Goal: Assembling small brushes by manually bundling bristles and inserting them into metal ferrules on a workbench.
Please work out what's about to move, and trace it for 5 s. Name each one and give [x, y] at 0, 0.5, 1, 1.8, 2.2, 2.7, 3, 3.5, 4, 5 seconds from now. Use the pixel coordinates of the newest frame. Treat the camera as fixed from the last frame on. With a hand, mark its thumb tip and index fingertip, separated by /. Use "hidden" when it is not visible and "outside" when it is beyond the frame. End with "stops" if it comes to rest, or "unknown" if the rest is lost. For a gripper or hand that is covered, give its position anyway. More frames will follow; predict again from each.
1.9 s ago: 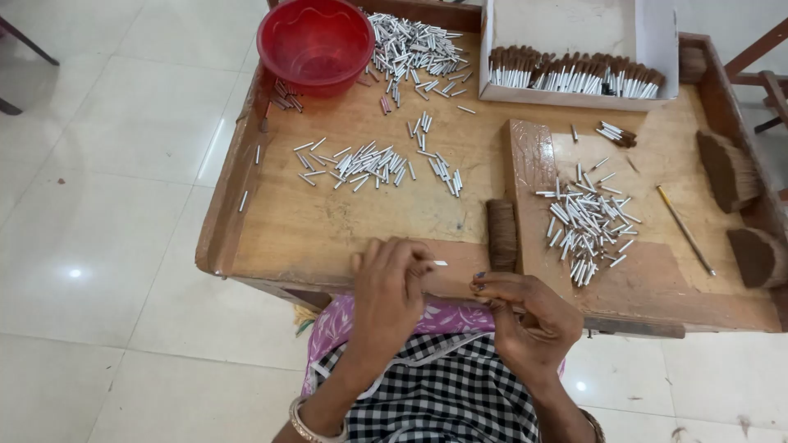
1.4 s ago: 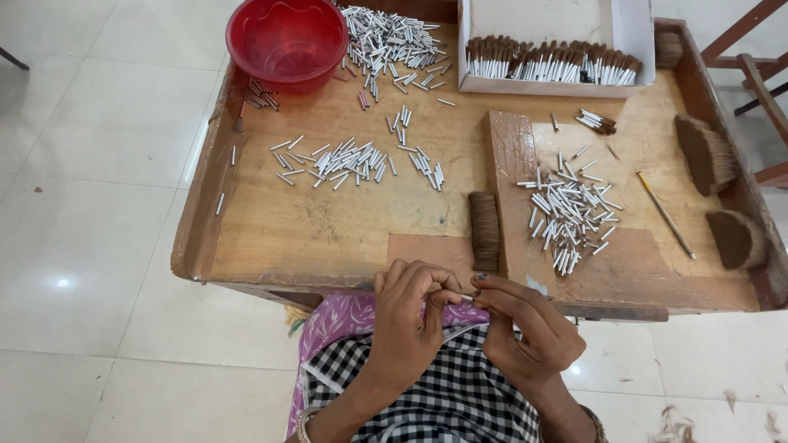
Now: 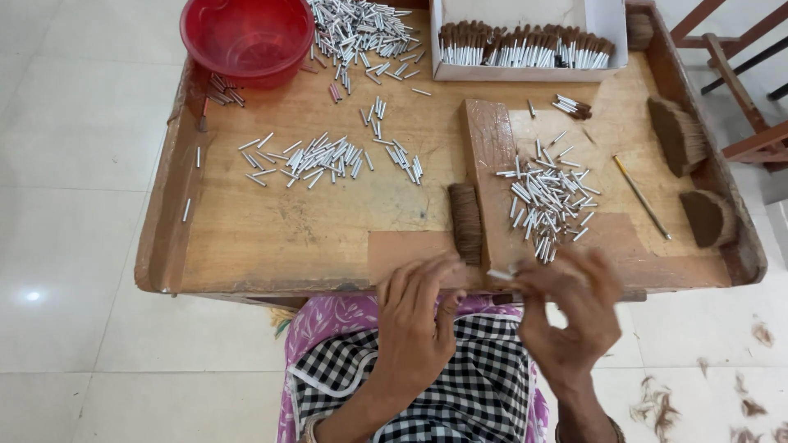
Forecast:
silver metal ferrule: hidden hidden hidden hidden hidden hidden [476, 292] [470, 297] [456, 288] [469, 310]
tuft of brown bristles: hidden hidden [483, 264] [476, 285] [499, 282] [506, 287] [485, 290] [480, 296] hidden hidden
left hand: [453, 292]/[454, 262] [463, 265]/[461, 232] [466, 255]/[471, 233] [474, 293]/[469, 285] [402, 178]/[436, 152] [410, 242]/[427, 221] [443, 295]/[470, 282] [438, 297]/[457, 284] [431, 299]/[449, 281] [443, 315]/[461, 298]
right hand: [527, 271]/[522, 273] [477, 249]/[480, 239] [493, 272]/[501, 261] [493, 291]/[490, 277] [523, 275]/[510, 272] [518, 286]/[516, 286] [498, 296]/[503, 289] [503, 295]/[489, 291] [486, 299]/[474, 283] [499, 309]/[486, 301]

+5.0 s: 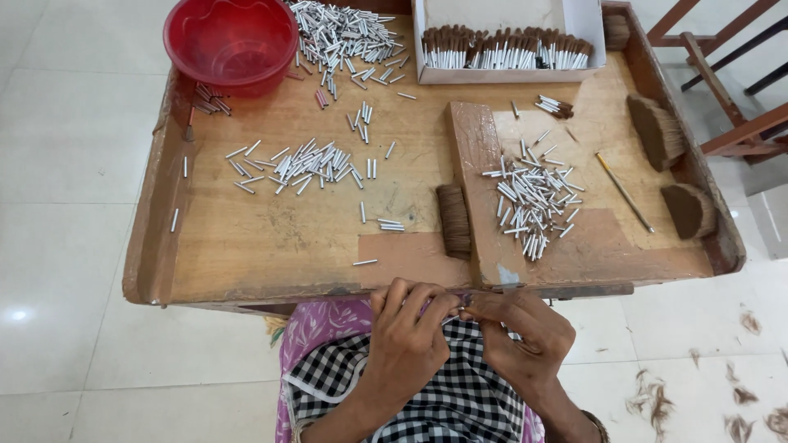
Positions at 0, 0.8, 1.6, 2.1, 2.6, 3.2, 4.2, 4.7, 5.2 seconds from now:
silver metal ferrule: [364, 262] [364, 262] [364, 262] [364, 262] [433, 300] [433, 298] [448, 309] hidden hidden
tuft of brown bristles: hidden hidden [476, 288] [457, 299] [444, 300] [443, 297] hidden hidden hidden
left hand: [435, 315]/[452, 298] [458, 260]/[454, 236] [467, 286]/[464, 283] [439, 301]/[437, 292] [420, 300]/[421, 297] [413, 295]/[416, 293] [430, 303]/[434, 303] [446, 277]/[435, 229] [454, 252]/[454, 231]
right hand: [489, 307]/[476, 300] [469, 254]/[470, 243] [486, 287]/[481, 276] [484, 295]/[471, 292] [453, 297]/[451, 292] [464, 301]/[452, 287] [474, 304]/[463, 301] [463, 250]/[465, 240] [480, 265]/[484, 256]

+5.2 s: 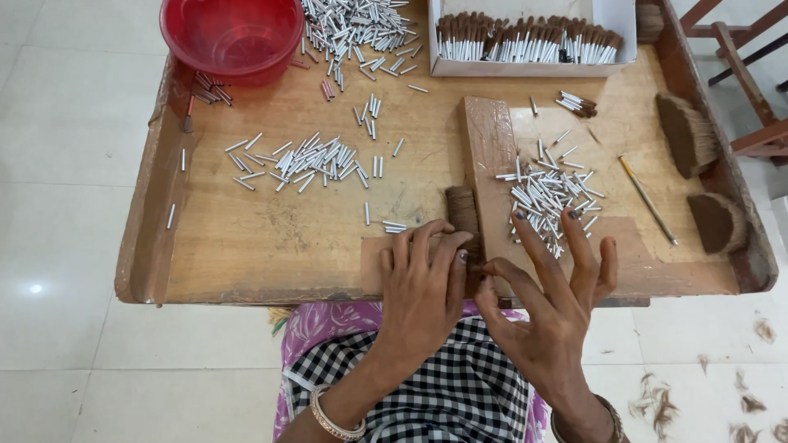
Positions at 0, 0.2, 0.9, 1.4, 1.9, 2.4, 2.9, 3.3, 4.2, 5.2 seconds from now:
silver metal ferrule: hidden hidden hidden [393, 237] [449, 291] [455, 310] [445, 302] [452, 304] hidden hidden
tuft of brown bristles: [477, 269] [481, 279] [466, 300] [463, 289] [467, 295] [467, 311] hidden hidden hidden hidden
left hand: [461, 263]/[462, 240] [473, 281]/[470, 271] [461, 305]/[457, 298] [386, 243]/[379, 230] [421, 286]/[431, 281] [434, 305]/[438, 303] [431, 296]/[428, 292] [428, 297]/[428, 295] [453, 277]/[447, 237] [471, 304]/[470, 297]
right hand: [489, 278]/[494, 269] [489, 287]/[497, 277] [494, 300]/[480, 295] [486, 288]/[472, 283] [482, 300]/[482, 296] [497, 313]/[478, 305] [473, 306]/[461, 289] [482, 304]/[473, 292] [471, 260]/[474, 252] [494, 303]/[488, 288]

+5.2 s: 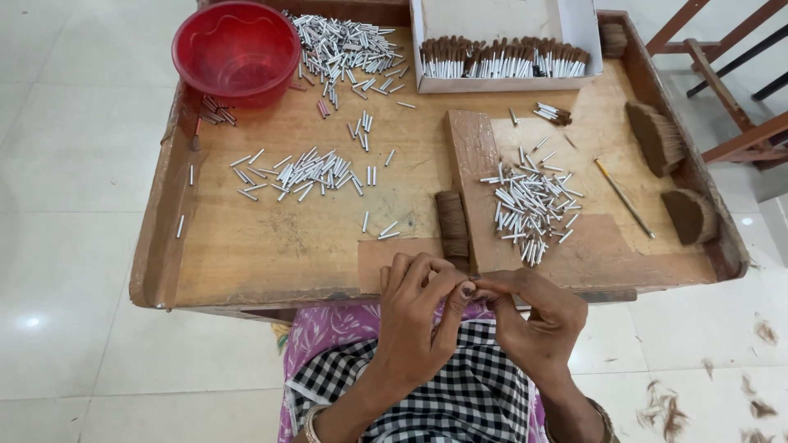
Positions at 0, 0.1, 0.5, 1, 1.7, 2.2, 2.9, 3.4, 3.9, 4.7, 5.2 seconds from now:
silver metal ferrule: hidden hidden hidden [451, 282] [454, 288] [446, 293] [370, 271] [385, 283] [403, 291] [431, 303] hidden
left hand: [465, 287]/[464, 284] [456, 285]/[463, 283] [455, 291]/[453, 282] [437, 278]/[436, 277] [438, 283]/[434, 282] [440, 289]/[435, 287] [359, 272]/[356, 268] [377, 278]/[379, 281] [385, 292]/[392, 289] [411, 301]/[419, 304] [452, 288]/[444, 243]
right hand: [487, 290]/[480, 275] [501, 289]/[488, 274] [490, 293]/[480, 285] [477, 288]/[473, 280] [483, 297]/[472, 280] [465, 289]/[457, 287] [406, 276]/[390, 244] [408, 278]/[401, 265] [424, 286]/[416, 280] [451, 296]/[443, 296] [513, 266]/[517, 251]

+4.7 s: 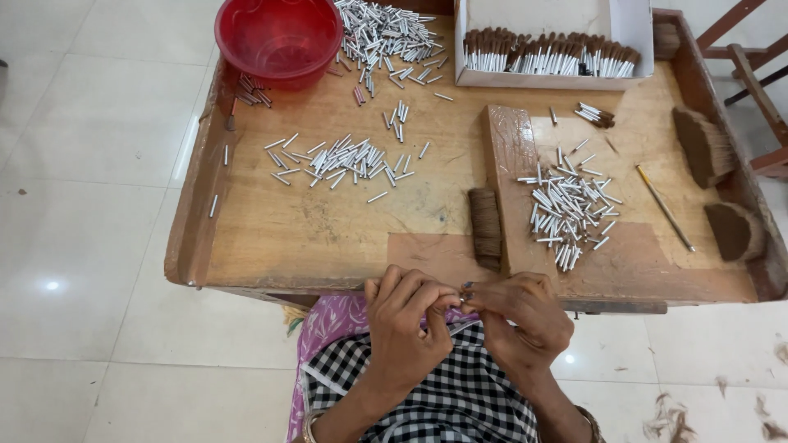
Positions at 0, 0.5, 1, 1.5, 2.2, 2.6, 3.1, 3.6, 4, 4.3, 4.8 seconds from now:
silver metal ferrule: [377, 197] [377, 197] [377, 197] [377, 197] [377, 197] [437, 231] [491, 291] [475, 284] [470, 280] [467, 281] [477, 297]
tuft of brown bristles: hidden hidden hidden [512, 265] [486, 286] [480, 265] [501, 290] hidden hidden hidden hidden
left hand: [440, 297]/[449, 301] [483, 287]/[478, 240] [483, 253]/[482, 228] [501, 268]/[497, 260] [478, 285]/[474, 280] [419, 238]/[420, 227] [472, 286]/[476, 282] [462, 281]/[463, 278] [447, 276]/[449, 275] [447, 286]/[453, 280] [464, 293]/[467, 292]
right hand: [482, 294]/[475, 294] [548, 268]/[554, 253] [494, 250]/[498, 240] [518, 275]/[526, 257] [508, 284]/[499, 275] [503, 271]/[491, 266] [516, 286]/[512, 284] [498, 291]/[495, 279] [492, 286]/[485, 265] [481, 291]/[482, 290] [496, 294]/[491, 288]

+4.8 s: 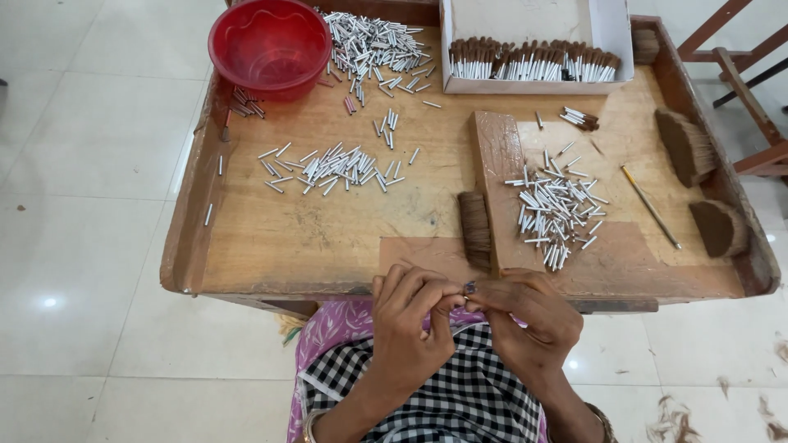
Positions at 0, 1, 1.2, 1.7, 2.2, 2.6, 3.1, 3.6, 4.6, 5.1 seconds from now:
silver metal ferrule: [465, 298] [519, 256] hidden hidden hidden hidden hidden hidden hidden hidden
silver metal ferrule: hidden hidden hidden hidden hidden hidden hidden [488, 281] [469, 285] [454, 287]
tuft of brown bristles: hidden hidden hidden [477, 244] [502, 272] [491, 285] [495, 275] [496, 279] hidden hidden
left hand: [453, 294]/[455, 293] [471, 282]/[464, 241] [478, 293]/[462, 239] [473, 254]/[468, 236] [488, 269]/[484, 267] [482, 279]/[488, 281] [411, 196]/[406, 178] [463, 278]/[475, 269] [444, 283]/[449, 278] [440, 293]/[448, 277]
right hand: [485, 295]/[479, 289] [539, 263]/[541, 258] [484, 264]/[490, 252] [485, 255]/[485, 242] [514, 280]/[520, 250] [524, 280]/[510, 274] [518, 275]/[504, 269] [503, 282]/[509, 275] [493, 292]/[488, 273] [471, 282]/[468, 279]

